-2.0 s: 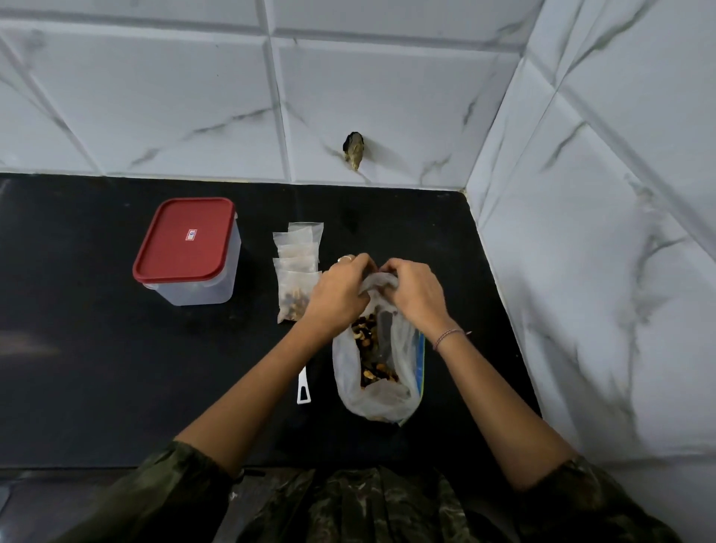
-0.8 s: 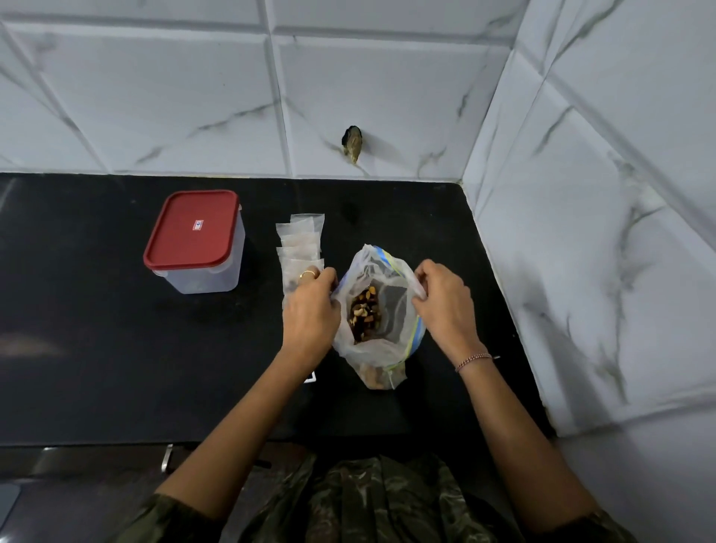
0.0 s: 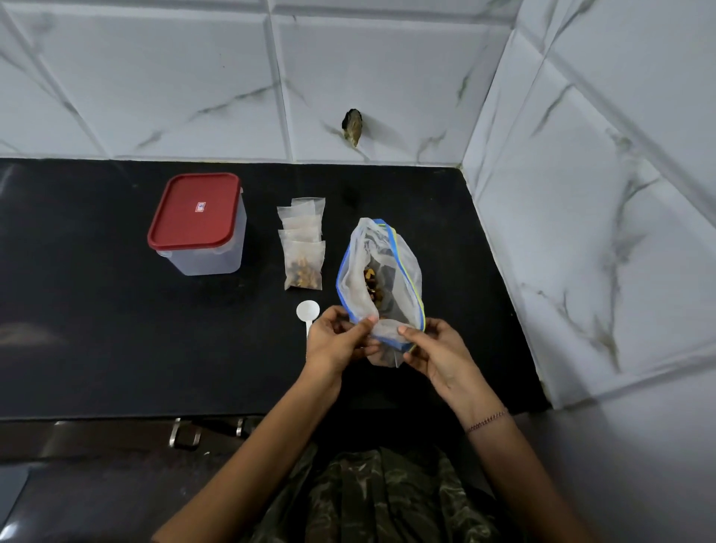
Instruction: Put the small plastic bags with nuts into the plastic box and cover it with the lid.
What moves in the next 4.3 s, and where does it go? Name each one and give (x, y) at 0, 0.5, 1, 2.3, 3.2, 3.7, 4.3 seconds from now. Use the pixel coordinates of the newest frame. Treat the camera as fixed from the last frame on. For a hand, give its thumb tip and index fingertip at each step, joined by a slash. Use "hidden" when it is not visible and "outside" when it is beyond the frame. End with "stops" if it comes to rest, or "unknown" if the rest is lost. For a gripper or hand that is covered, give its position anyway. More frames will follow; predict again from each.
large zip bag of nuts with blue seal: (380, 289) (373, 283) (367, 292) (375, 288) (417, 261) (412, 228) (401, 248)
left hand: (373, 316)/(361, 318) (363, 306)/(350, 280) (330, 200)/(341, 235) (360, 204)/(360, 201) (395, 158)/(382, 153) (476, 160)/(451, 158) (417, 98)/(420, 76)
right hand: (397, 325)/(411, 321) (374, 307)/(402, 268) (380, 322)/(393, 317) (409, 310)/(429, 308) (482, 217)/(505, 211) (434, 291)/(443, 285) (471, 193)/(501, 161)

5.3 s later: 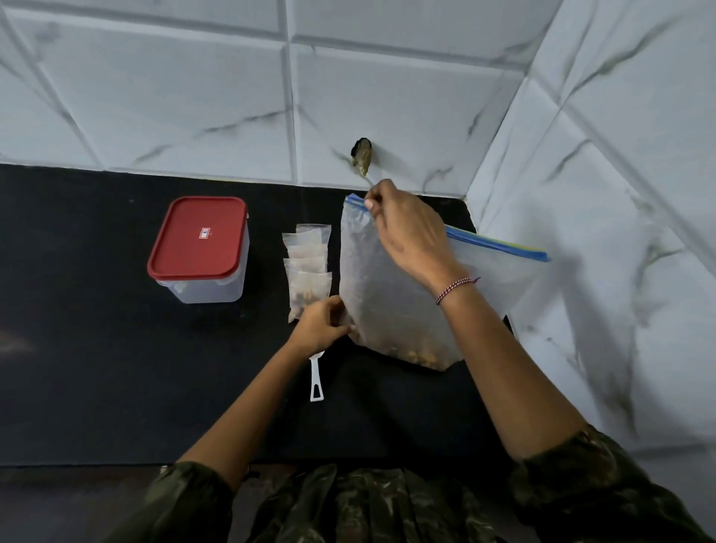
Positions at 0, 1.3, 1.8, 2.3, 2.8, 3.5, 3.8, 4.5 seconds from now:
large zip bag of nuts with blue seal: (405, 293) (419, 279) (397, 304) (407, 312) (396, 331) (392, 335) (392, 333) (393, 345)
left hand: (350, 330)/(350, 310) (361, 209)/(354, 204) (351, 228)/(347, 221) (377, 278)/(371, 293) (381, 290)/(370, 277) (373, 312)/(369, 316) (385, 313)/(378, 316) (394, 324)/(392, 315)
right hand: (370, 195)/(373, 195) (516, 250)/(516, 236) (419, 273)/(413, 260) (422, 290)/(434, 259) (413, 314)/(408, 315) (397, 361)/(404, 326) (410, 326)/(402, 328) (392, 333)/(399, 322)

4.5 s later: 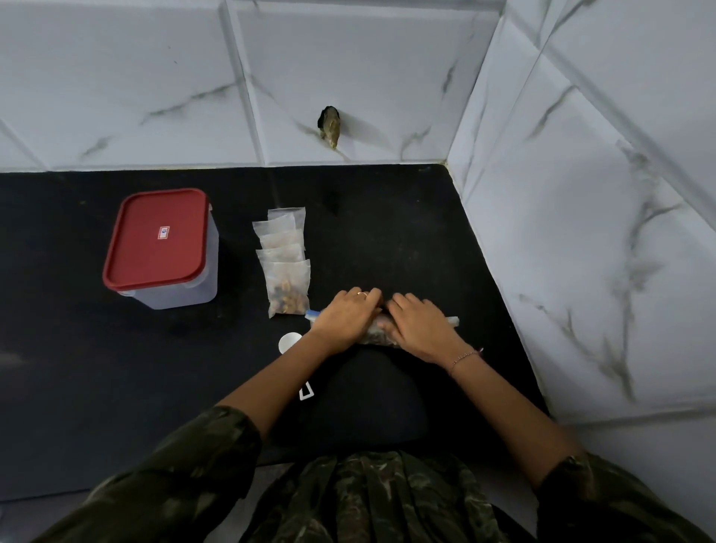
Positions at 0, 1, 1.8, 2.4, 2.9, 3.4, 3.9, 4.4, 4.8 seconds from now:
clear plastic box: (173, 288) (173, 288) (173, 288) (192, 287) (212, 362) (213, 368) (204, 367) (192, 368) (183, 370)
red plastic lid: (158, 237) (158, 237) (158, 237) (159, 237) (183, 326) (190, 342) (188, 342) (181, 343) (158, 338)
left hand: (380, 308)/(377, 298) (381, 328)/(384, 296) (198, 263)/(201, 237) (109, 269)/(110, 261) (120, 368)/(122, 350) (92, 397)/(124, 390) (112, 406)/(131, 389) (112, 404)/(127, 398) (120, 399)/(129, 388)
right hand: (378, 318)/(385, 305) (376, 311)/(376, 284) (231, 280)/(242, 244) (184, 264)/(191, 241) (207, 370)/(208, 338) (134, 424)/(147, 366) (105, 407)/(140, 362) (90, 391)/(145, 360) (70, 351)/(118, 360)

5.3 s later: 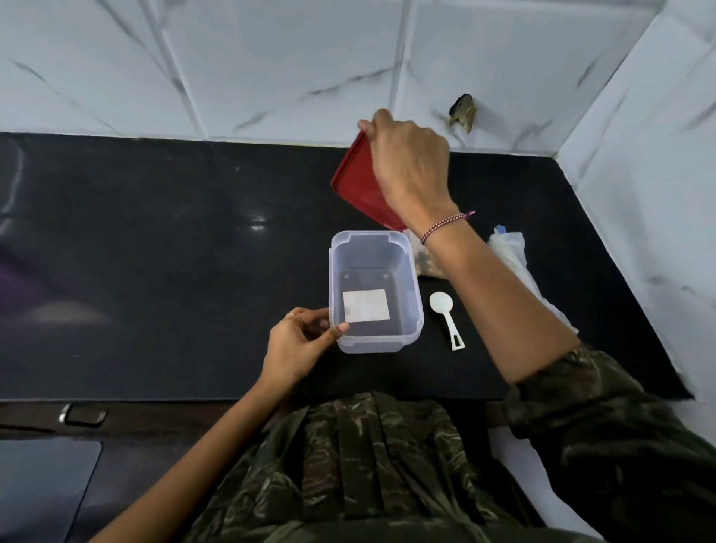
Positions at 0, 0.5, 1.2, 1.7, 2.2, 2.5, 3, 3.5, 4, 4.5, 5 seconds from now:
large zip bag of nuts with blue seal: (521, 272) (521, 272) (521, 272) (521, 272) (521, 272) (521, 272) (527, 280) (523, 291) (528, 292) (525, 269) (419, 221)
red plastic lid: (367, 183) (369, 174) (343, 211) stops
left hand: (344, 321)/(332, 308) (328, 186)/(313, 184) (313, 218)/(302, 221) (316, 203)/(294, 195) (387, 185)/(375, 162) (462, 217)/(468, 195) (507, 279)/(531, 254) (519, 277)/(517, 274) (527, 278)/(498, 235) (530, 245)/(503, 252) (420, 195)/(406, 198)
right hand: (361, 111)/(381, 117) (418, 123)/(408, 153) (378, 194)/(381, 185) (372, 193)/(369, 179) (398, 177)/(397, 158) (473, 217)/(470, 201) (521, 286)/(540, 265) (541, 289)/(535, 298) (521, 287)/(524, 293) (518, 262)/(517, 266) (415, 260)/(415, 218)

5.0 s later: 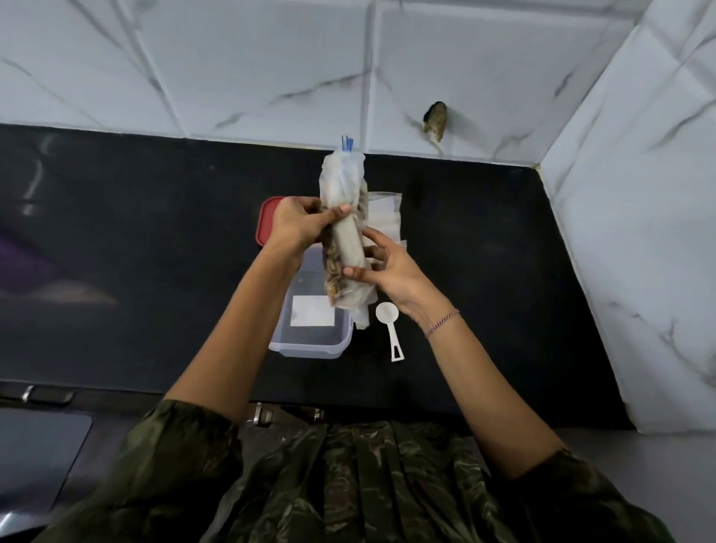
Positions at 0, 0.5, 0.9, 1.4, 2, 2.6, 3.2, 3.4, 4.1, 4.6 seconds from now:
large zip bag of nuts with blue seal: (347, 235) (308, 263) (294, 287) (295, 301) (305, 314) (300, 305) (300, 320) stops
pair of small nut pouches: (394, 249) (394, 249) (394, 249) (394, 249) (394, 249) (394, 249) (394, 249) (394, 249) (383, 263) (388, 254)
left hand: (351, 209)/(342, 210) (307, 250)/(302, 243) (297, 279)/(295, 271) (295, 277)/(278, 246) (304, 324)/(297, 268) (314, 327)/(304, 270) (310, 285)/(310, 278) (324, 251)/(326, 241) (372, 242)/(363, 233) (373, 245)/(367, 244)
right hand: (342, 273)/(352, 230) (296, 305)/(314, 264) (289, 301)/(296, 218) (294, 293)/(305, 253) (312, 281)/(310, 276) (308, 331)/(312, 270) (319, 295)/(321, 241) (332, 267)/(333, 222) (395, 250)/(401, 250) (398, 236)/(401, 237)

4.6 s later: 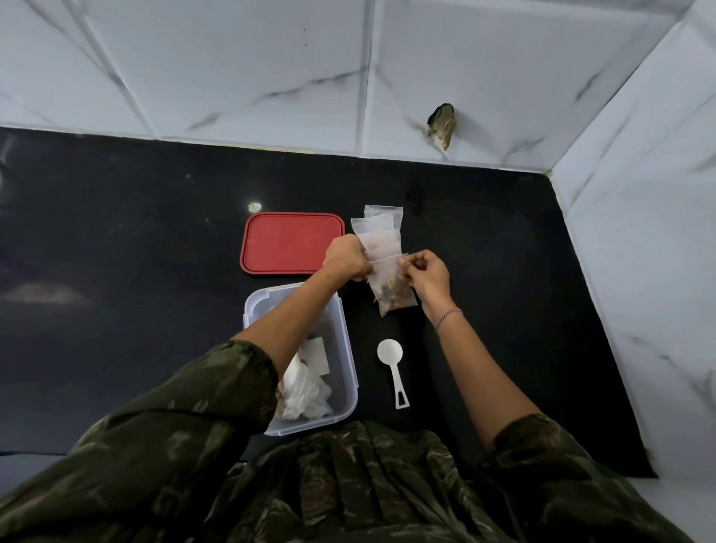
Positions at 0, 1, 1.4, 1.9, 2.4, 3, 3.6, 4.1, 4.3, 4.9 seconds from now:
pair of small nut pouches: (390, 283) (372, 266) (298, 295) (281, 323) (306, 323) (318, 331) (322, 329) (320, 339) stops
left hand: (374, 273)/(367, 273) (350, 236)/(353, 251) (274, 269)/(274, 278) (251, 299)/(245, 299) (283, 296)/(282, 293) (287, 336)/(293, 330) (312, 353)/(311, 305) (317, 330)/(313, 320) (307, 288)/(314, 285) (344, 231)/(341, 225)
right hand: (401, 261)/(405, 262) (395, 234)/(380, 238) (315, 266)/(317, 275) (294, 294)/(300, 300) (323, 294)/(328, 300) (337, 312)/(337, 276) (316, 337)/(309, 303) (329, 324)/(322, 318) (321, 294)/(319, 288) (392, 231)/(396, 218)

